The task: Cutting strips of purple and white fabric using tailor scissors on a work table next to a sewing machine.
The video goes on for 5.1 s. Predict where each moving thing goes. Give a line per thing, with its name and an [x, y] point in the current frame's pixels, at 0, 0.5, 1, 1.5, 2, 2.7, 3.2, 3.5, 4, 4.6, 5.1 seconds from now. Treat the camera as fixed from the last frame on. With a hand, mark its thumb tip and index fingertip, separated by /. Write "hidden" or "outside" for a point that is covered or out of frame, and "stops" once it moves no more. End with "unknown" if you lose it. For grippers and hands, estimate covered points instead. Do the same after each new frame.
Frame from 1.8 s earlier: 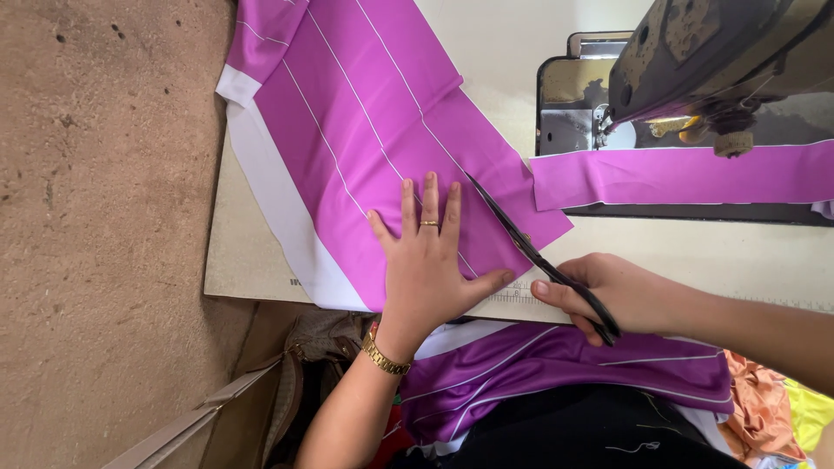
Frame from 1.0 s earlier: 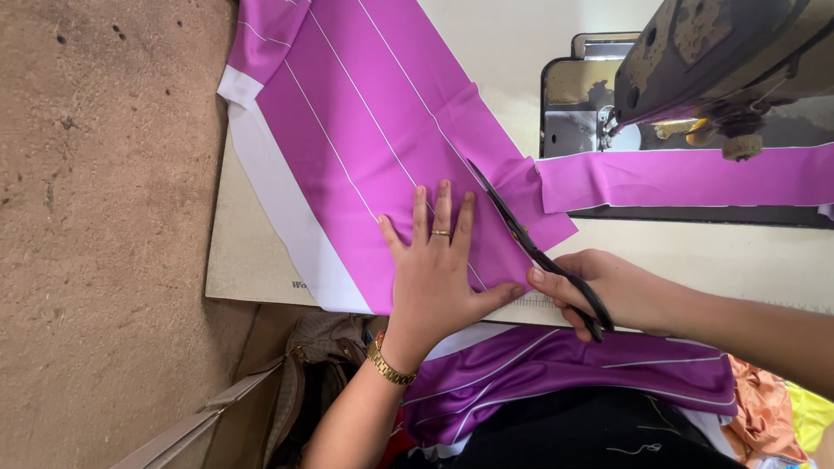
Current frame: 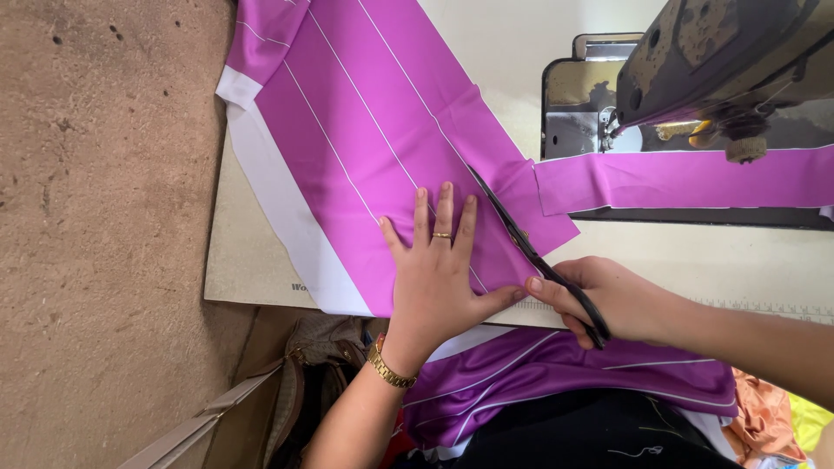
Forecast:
black tailor scissors: [529, 251] [526, 239] [525, 239] [510, 224] [492, 199] [474, 175] [460, 148] [457, 139] [451, 132] [440, 116] [434, 107]
left hand: [524, 291]/[474, 196] [532, 307]/[486, 208] [527, 309]/[483, 211] stops
right hand: [527, 279]/[568, 319] [522, 264]/[560, 302] [521, 269]/[563, 302] [502, 250]/[548, 283] [483, 222]/[525, 260] [463, 194]/[502, 231] [446, 167]/[492, 212] [439, 151]/[492, 201] [433, 143]/[479, 188] [419, 129]/[470, 166] [411, 121]/[461, 154]

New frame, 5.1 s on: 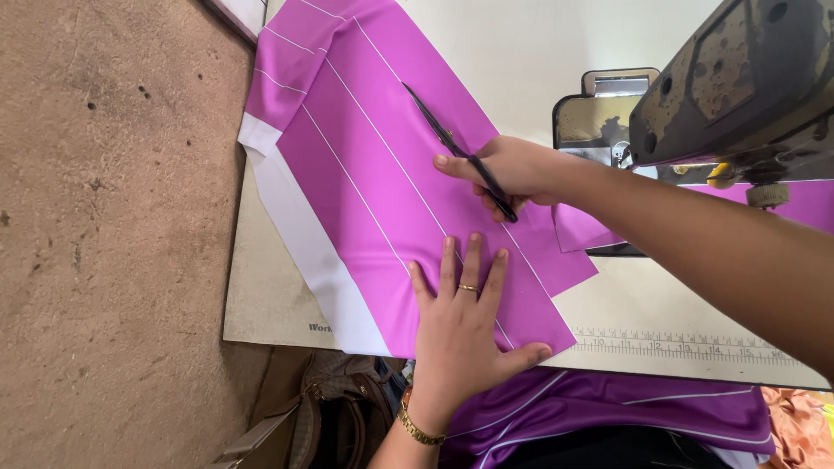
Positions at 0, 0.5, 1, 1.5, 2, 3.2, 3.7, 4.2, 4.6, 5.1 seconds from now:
black tailor scissors: [453, 146] [455, 146] [631, 274] [628, 299] [558, 269] [538, 253] [539, 255] [532, 246] [512, 235] [487, 213]
purple and white striped fabric panel: [390, 195] [390, 194] [409, 231] [422, 220] [417, 237] [414, 230] [414, 228] [413, 233] stops
left hand: [552, 349]/[503, 248] [552, 348]/[503, 249] [611, 442]/[569, 325] [507, 255]/[434, 179] [526, 294]/[452, 218] [526, 294]/[453, 218] [526, 296]/[452, 218] [527, 301]/[453, 221] stops
right hand: [431, 160]/[481, 191] [438, 161]/[484, 192] [650, 316]/[704, 313] [650, 338]/[692, 368] [567, 308]/[618, 329] [543, 285]/[591, 310] [542, 291]/[590, 314] [531, 278]/[586, 307] [507, 265]/[554, 287] [474, 237]/[522, 263]

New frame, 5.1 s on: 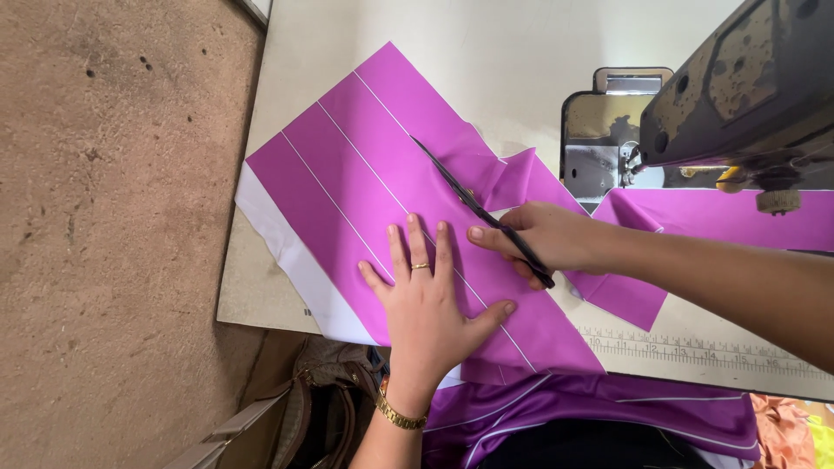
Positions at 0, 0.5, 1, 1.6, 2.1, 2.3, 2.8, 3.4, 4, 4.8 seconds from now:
black tailor scissors: [478, 210] [464, 188] [457, 182] [444, 172] [433, 155] [426, 147] [419, 135] [410, 121] [448, 198] [830, 232]
purple and white striped fabric panel: [400, 231] [399, 233] [399, 235] [399, 234] [397, 234] [397, 234] [398, 233] [399, 232] [405, 237] [434, 190]
long purple fabric strip: [732, 219] [732, 219] [732, 219] [732, 219] [732, 219] [732, 219] [732, 219] [732, 219] [732, 219] outside
long purple fabric strip: hidden hidden hidden hidden hidden hidden hidden [509, 182] [516, 167] [785, 220]
left hand: [512, 304]/[442, 222] [513, 305]/[443, 223] [513, 305]/[443, 224] [514, 305]/[442, 225] [512, 305]/[441, 224] [514, 304]/[440, 224] [514, 304]/[442, 222] [515, 304]/[443, 220] [520, 303]/[452, 214] [468, 90]/[419, 45]
right hand: [464, 234]/[511, 263] [448, 209]/[503, 245] [439, 205]/[497, 238] [421, 189]/[471, 218] [407, 170]/[457, 191] [402, 165]/[455, 183] [391, 151]/[443, 174] [381, 136]/[437, 156] [521, 233]/[503, 207] outside

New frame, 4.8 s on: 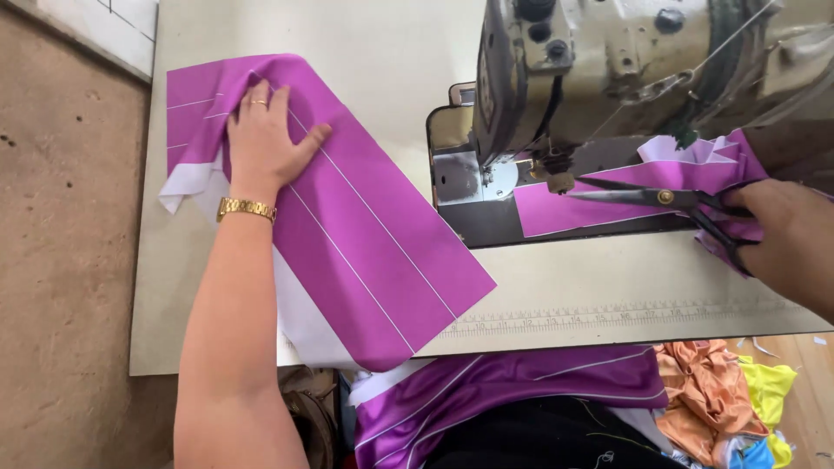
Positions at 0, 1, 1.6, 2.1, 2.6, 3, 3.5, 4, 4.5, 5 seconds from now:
black tailor scissors: [671, 198] [497, 359] [498, 312] [495, 306] [488, 302] [483, 301] [470, 292] [461, 284] [453, 276] [444, 267]
purple and white striped fabric panel: [326, 215] [301, 213] [308, 221] [308, 221] [314, 219] stops
long purple fabric strip: [723, 156] [678, 145] stops
left hand: [331, 121]/[285, 84] [398, 256]/[349, 200] [407, 272]/[356, 214] [406, 272]/[355, 214] [413, 275]/[361, 215] [414, 276]/[363, 216] [427, 286]/[361, 224] [436, 294]/[369, 228] [448, 308]/[384, 237] [452, 310]/[389, 241]
right hand: [699, 237]/[719, 205] [550, 374]/[523, 413] [527, 346]/[523, 367] [521, 345]/[530, 365] [514, 342]/[529, 361] [504, 339]/[524, 363] [490, 332]/[527, 350] [482, 319]/[495, 342] [473, 311]/[490, 335] [465, 300]/[479, 329]

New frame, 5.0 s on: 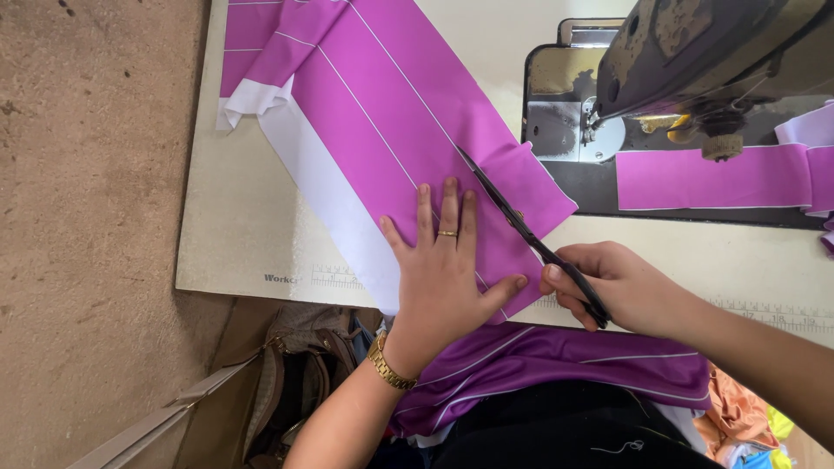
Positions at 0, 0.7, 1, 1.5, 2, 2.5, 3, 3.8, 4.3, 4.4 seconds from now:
black tailor scissors: [524, 229] [517, 225] [515, 223] [510, 211] [497, 186] [499, 184] [526, 233] [516, 227] [510, 219] [502, 209]
purple and white striped fabric panel: [395, 156] [394, 158] [393, 158] [391, 161] [391, 162] [388, 160] [386, 164] [387, 171] stops
left hand: [526, 277]/[470, 192] [535, 281]/[477, 195] [532, 282]/[479, 198] [539, 296]/[489, 209] [543, 303]/[490, 214] [473, 177]/[407, 112] [490, 220]/[405, 140] [502, 238]/[411, 157] [504, 243]/[416, 160] [507, 247]/[419, 164]
right hand: [544, 268]/[552, 300] [533, 258]/[547, 290] [528, 260]/[554, 294] [520, 248]/[554, 281] [507, 215]/[523, 246] [519, 211]/[530, 249] [549, 272]/[558, 301] [535, 264]/[544, 294] [530, 253]/[536, 283] [519, 238]/[529, 274]

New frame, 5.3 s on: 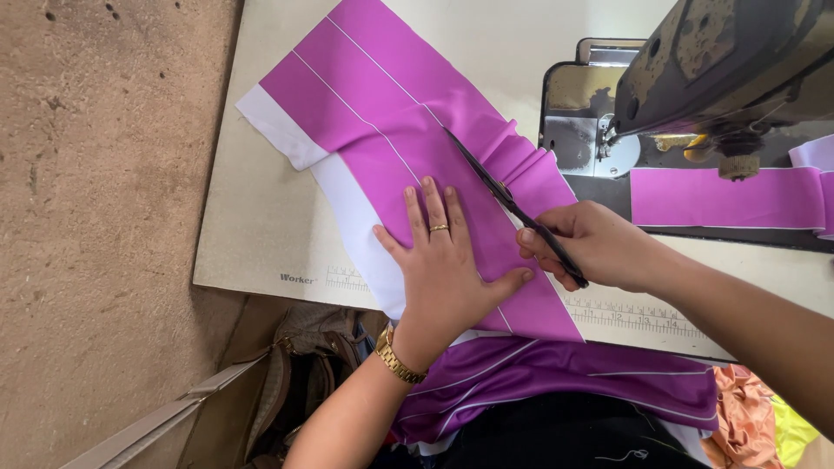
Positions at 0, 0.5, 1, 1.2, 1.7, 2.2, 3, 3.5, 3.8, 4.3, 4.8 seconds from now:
black tailor scissors: [508, 202] [498, 188] [492, 177] [482, 166] [476, 164] [473, 163] [461, 152] [447, 135] [444, 131] [432, 118] [426, 108]
left hand: [530, 272]/[448, 188] [537, 282]/[456, 195] [535, 285]/[455, 199] [537, 287]/[457, 201] [512, 241]/[429, 163] [443, 151]/[366, 79] [444, 155]/[365, 80] [444, 155]/[366, 78] [445, 156]/[367, 79] [441, 153]/[365, 79] [444, 160]/[364, 81]
right hand: [518, 233]/[534, 265] [507, 218]/[522, 251] [499, 204]/[516, 236] [489, 186]/[507, 222] [486, 185]/[503, 220] [483, 189]/[503, 219] [465, 176]/[487, 207] [448, 152]/[470, 188] [442, 147]/[465, 185] [430, 137]/[457, 172] [421, 135]/[442, 161]

